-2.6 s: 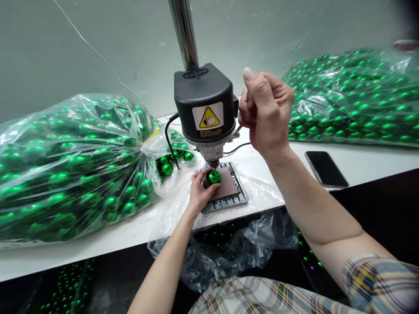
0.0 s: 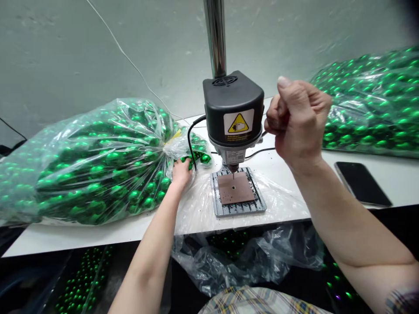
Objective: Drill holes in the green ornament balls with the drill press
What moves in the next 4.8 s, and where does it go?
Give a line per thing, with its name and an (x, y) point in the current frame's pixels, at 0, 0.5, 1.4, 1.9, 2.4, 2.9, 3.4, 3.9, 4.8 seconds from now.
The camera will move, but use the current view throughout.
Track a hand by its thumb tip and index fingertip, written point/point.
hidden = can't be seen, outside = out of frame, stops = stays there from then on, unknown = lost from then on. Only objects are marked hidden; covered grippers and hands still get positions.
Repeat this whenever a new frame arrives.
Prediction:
green ornament ball: (186, 163) (215, 184) (228, 181) (232, 182) (234, 183) (235, 184) (235, 184) hidden hidden
drill press feed lever: (264, 133) (266, 134) (269, 132) (268, 134) (267, 136) (266, 141) (266, 144) (267, 143) (264, 133)
left hand: (191, 169)/(191, 162) (212, 183)/(208, 175) (231, 187)/(227, 171) (236, 188)/(231, 174) (241, 189)/(232, 175) stops
right hand: (279, 79)/(285, 118) (288, 73)/(287, 117) (284, 72)/(287, 114) (287, 74)/(289, 116) (289, 83)/(288, 123) (285, 118)/(290, 153) (280, 153)/(295, 172) (281, 146)/(289, 170) (278, 80)/(284, 118)

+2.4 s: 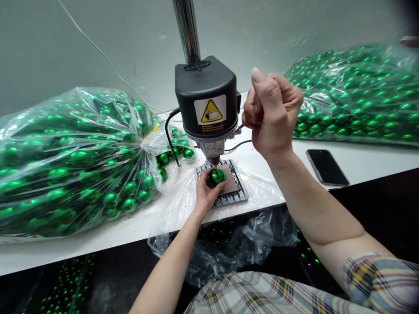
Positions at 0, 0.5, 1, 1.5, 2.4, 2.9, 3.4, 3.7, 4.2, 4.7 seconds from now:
green ornament ball: (162, 174) (162, 174) (162, 174) (162, 174) hidden hidden (187, 180) (193, 176) (209, 172) (216, 178)
drill press feed lever: (241, 126) (241, 132) (242, 135) (242, 134) (238, 123) stops
right hand: (258, 67)/(261, 112) (257, 106)/(264, 143) (255, 143)/(269, 162) (255, 136)/(264, 160) (248, 64)/(256, 107) (251, 61)/(257, 107) (252, 58)/(258, 106) (253, 56)/(260, 105) (259, 52)/(261, 104) (264, 49)/(260, 104)

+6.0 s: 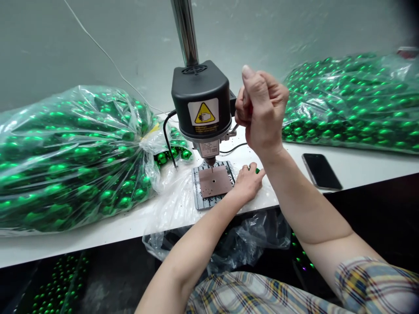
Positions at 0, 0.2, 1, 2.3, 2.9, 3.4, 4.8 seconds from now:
green ornament ball: (257, 172) (255, 191) (200, 178) (214, 179) (214, 179) (214, 178) hidden
drill press feed lever: (236, 126) (237, 128) (236, 127) (234, 129) (234, 135) (236, 140) (232, 122)
left hand: (261, 182)/(265, 176) (261, 193)/(258, 182) (202, 178)/(197, 171) (219, 183)/(211, 172) (221, 182)/(212, 172) (221, 183)/(211, 171) (190, 160)/(190, 154)
right hand: (251, 59)/(252, 108) (252, 60)/(250, 106) (254, 63)/(251, 108) (248, 64)/(253, 108) (250, 121)/(256, 152) (242, 159)/(258, 173) (232, 54)/(249, 101)

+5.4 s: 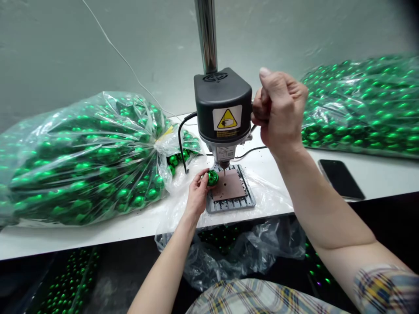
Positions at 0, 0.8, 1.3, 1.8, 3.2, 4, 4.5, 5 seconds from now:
green ornament ball: (211, 178) (218, 179) (220, 179) (226, 179) stops
left hand: (208, 173)/(208, 170) (221, 184)/(218, 171) (223, 184)/(212, 175) (231, 184)/(220, 173) (224, 178)/(218, 172) (224, 179)/(216, 172) (221, 178)/(213, 172) (226, 179)/(217, 173)
right hand: (262, 59)/(270, 104) (283, 48)/(271, 102) (291, 45)/(272, 101) (294, 47)/(273, 102) (269, 63)/(274, 103) (275, 60)/(274, 104) (268, 61)/(275, 102) (287, 65)/(275, 103)

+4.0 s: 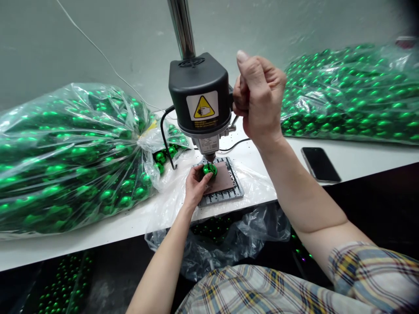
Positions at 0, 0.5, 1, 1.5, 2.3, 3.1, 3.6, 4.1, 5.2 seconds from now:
green ornament ball: (209, 171) (207, 172) (210, 173) (213, 174) (213, 174) (219, 236) hidden hidden hidden
green ornament ball: hidden hidden hidden hidden hidden hidden hidden (175, 144) (204, 171)
drill press feed lever: (235, 120) (236, 120) (237, 119) (235, 122) (235, 134) (231, 121) (230, 117) (232, 118) (233, 121)
left hand: (212, 173)/(204, 166) (208, 172)/(201, 167) (214, 172)/(205, 167) (220, 177)/(211, 167) (220, 178)/(211, 168) (210, 190)/(209, 190) unknown
right hand: (245, 39)/(251, 91) (238, 41)/(252, 90) (255, 44)/(252, 90) (247, 58)/(253, 104) (242, 155)/(256, 168) (235, 58)/(249, 104) (234, 61)/(248, 105) (237, 62)/(248, 105) (240, 55)/(250, 103)

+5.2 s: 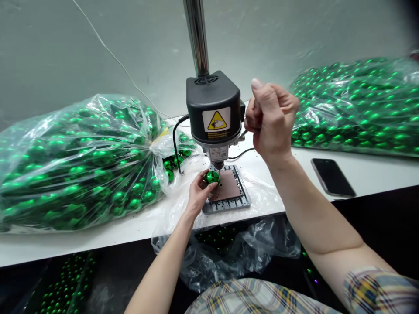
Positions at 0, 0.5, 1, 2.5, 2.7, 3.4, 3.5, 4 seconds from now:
green ornament ball: (212, 177) (215, 179) (221, 182) (218, 191) (235, 242) hidden hidden hidden
green ornament ball: (170, 175) (170, 175) (170, 175) (170, 175) (170, 175) (164, 171) (176, 178) (209, 181)
left hand: (218, 183)/(209, 171) (220, 186)/(215, 172) (225, 186)/(218, 174) (227, 197)/(217, 185) (230, 225)/(220, 206) (171, 171)/(165, 162) (171, 174)/(174, 169) (217, 186)/(212, 172)
right hand: (253, 77)/(261, 117) (259, 71)/(262, 117) (262, 68)/(263, 116) (252, 84)/(262, 120) (250, 81)/(260, 117) (254, 78)/(261, 117) (255, 78)/(261, 117) (262, 71)/(264, 115)

